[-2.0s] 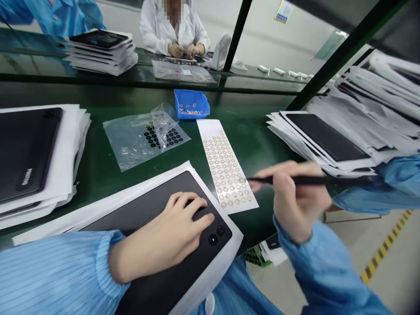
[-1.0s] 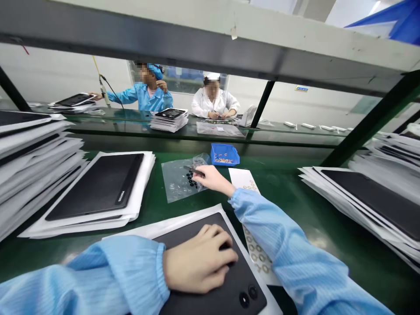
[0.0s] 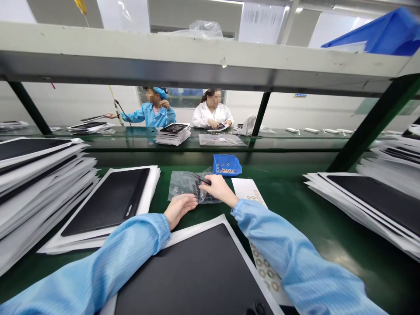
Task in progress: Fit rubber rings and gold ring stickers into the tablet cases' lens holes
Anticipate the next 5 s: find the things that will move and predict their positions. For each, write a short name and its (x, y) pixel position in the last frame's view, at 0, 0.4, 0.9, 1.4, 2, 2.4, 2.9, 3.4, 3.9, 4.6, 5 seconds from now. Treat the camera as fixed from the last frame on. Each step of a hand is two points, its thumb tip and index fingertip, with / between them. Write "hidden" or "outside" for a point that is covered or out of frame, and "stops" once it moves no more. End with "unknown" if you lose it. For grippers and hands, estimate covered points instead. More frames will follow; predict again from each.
black tweezers: (203, 180) (198, 186) (199, 188) (210, 181) (272, 290) (267, 286) (273, 286) outside outside outside (305, 311)
clear plastic bag of black rubber rings: (192, 186) (193, 183) (194, 184) (197, 189) (198, 193) stops
left hand: (192, 191)/(194, 194) (195, 194)/(196, 197) (195, 195)/(196, 197) (202, 210)/(193, 217) (231, 272)/(211, 279) (232, 273)/(211, 280) (235, 276)/(218, 286) (239, 308)/(261, 311) (237, 306)/(260, 310) stops
right hand: (200, 189)/(204, 191) (197, 196)/(197, 199) (200, 196)/(200, 201) (207, 192)/(209, 195) (270, 312)/(268, 314) (267, 310)/outside (262, 293)/(279, 309) (286, 309)/(285, 310) (276, 309)/(283, 312) (274, 305)/(279, 312) (274, 300)/(279, 310)

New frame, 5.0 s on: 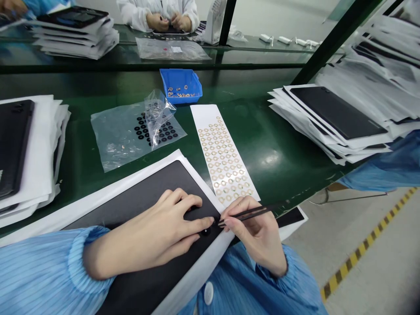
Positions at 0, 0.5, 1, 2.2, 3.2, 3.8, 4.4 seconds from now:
black tweezers: (251, 214) (251, 214) (258, 222) (261, 226) (262, 227) (265, 214) (118, 107)
left hand: (191, 229)/(213, 222) (193, 229)/(214, 223) (193, 228)/(214, 221) (193, 229)/(214, 222) (193, 229)/(214, 222) (194, 231)/(211, 220) (199, 237)/(208, 219)
right hand: (226, 214)/(229, 220) (225, 215)/(229, 221) (226, 220)/(230, 224) (226, 222)/(230, 226) (225, 222)/(232, 226) (244, 209)/(243, 215) (108, 126)/(114, 126)

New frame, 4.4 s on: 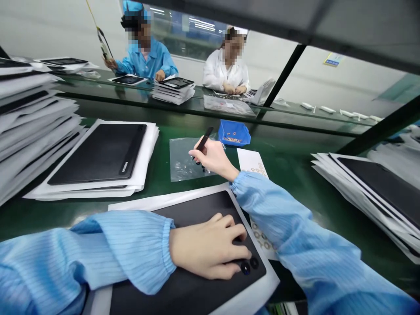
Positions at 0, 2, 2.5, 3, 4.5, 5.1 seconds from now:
black tweezers: (203, 143) (258, 179) (248, 181) (295, 181) (291, 188) (281, 253)
black tablet case on white sleeve: (187, 258) (154, 153) (104, 149) (122, 148) stops
black rubber ring: (254, 263) (204, 118) hidden hidden hidden hidden
left hand: (236, 271)/(247, 257) (137, 95)/(130, 111) (109, 125)/(103, 128) unknown
right hand: (190, 152)/(196, 154) (244, 173)/(244, 181) (234, 176)/(239, 186) (296, 155)/(283, 178) (281, 176)/(278, 189) (272, 244)/(264, 256)

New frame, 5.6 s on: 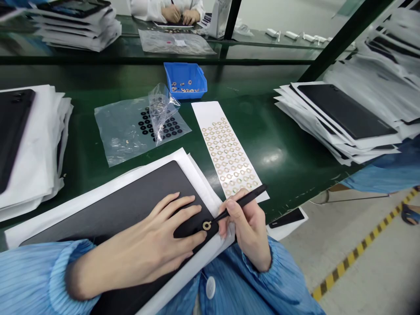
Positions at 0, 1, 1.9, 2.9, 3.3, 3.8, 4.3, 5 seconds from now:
black tweezers: (241, 203) (260, 222) (259, 233) (258, 230) (257, 231) (254, 223) (251, 212) (255, 241)
left hand: (187, 247)/(208, 236) (197, 244)/(211, 226) (194, 240)/(204, 229) (194, 235)/(209, 228) (192, 234)/(200, 232) (194, 234)/(198, 229) stops
right hand: (228, 199)/(226, 210) (240, 216)/(239, 217) (230, 232)/(232, 231) (233, 223)/(232, 225) (231, 225)/(230, 229) (230, 218)/(228, 225) (231, 205)/(228, 216) (227, 241)/(226, 236)

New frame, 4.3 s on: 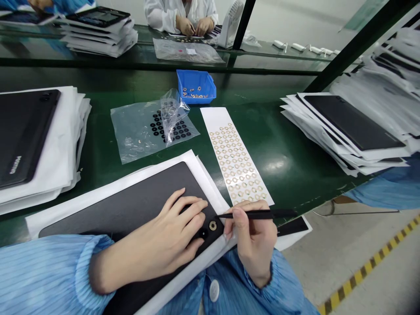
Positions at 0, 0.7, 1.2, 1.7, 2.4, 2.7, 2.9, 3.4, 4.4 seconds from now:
black tweezers: (258, 214) (262, 242) (304, 204) (209, 57) (166, 127) (167, 111) (161, 128) (161, 124) (169, 111)
clear plastic bag of black rubber rings: (154, 127) (154, 127) (154, 127) (154, 127) (154, 127) (141, 119) (144, 123) (152, 120) (152, 130)
gold ring sticker: (213, 226) (213, 224) (242, 199) hidden hidden hidden hidden hidden hidden
left hand: (202, 235)/(203, 225) (202, 234)/(203, 227) (204, 235)/(201, 228) (203, 240)/(200, 231) (183, 189)/(182, 191) (158, 131)/(170, 150) (142, 124)/(152, 133) (151, 133)/(154, 138) (126, 126)/(115, 133)
right hand: (238, 206)/(234, 217) (235, 240)/(233, 235) (265, 194)/(267, 196) (201, 56)/(201, 57) (166, 137)/(170, 129) (163, 125)/(165, 121) (159, 137)/(161, 135) (154, 134)/(156, 140) (165, 132)/(169, 138)

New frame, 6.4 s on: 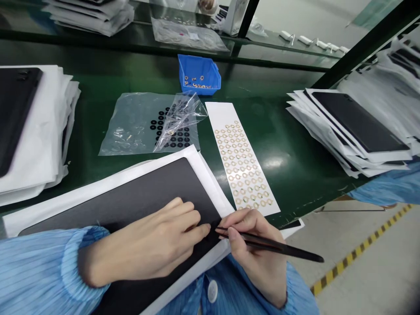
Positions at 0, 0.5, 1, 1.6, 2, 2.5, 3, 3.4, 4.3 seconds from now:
black tweezers: (268, 245) (266, 248) (267, 249) (266, 245) (269, 243) (267, 248) (290, 221) (168, 93) (199, 142)
left hand: (195, 235)/(205, 234) (195, 236)/(206, 233) (196, 234)/(206, 232) (196, 235)/(204, 233) (199, 236)/(207, 234) (198, 235)/(208, 233) (196, 235)/(207, 233) (194, 235)/(207, 231) (176, 182)/(179, 168)
right hand: (227, 227)/(234, 238) (225, 227)/(232, 241) (225, 226)/(232, 240) (226, 225)/(233, 238) (227, 227)/(234, 237) (223, 231)/(230, 239) (245, 211)/(253, 227) (142, 110)/(154, 118) (190, 148)/(198, 154)

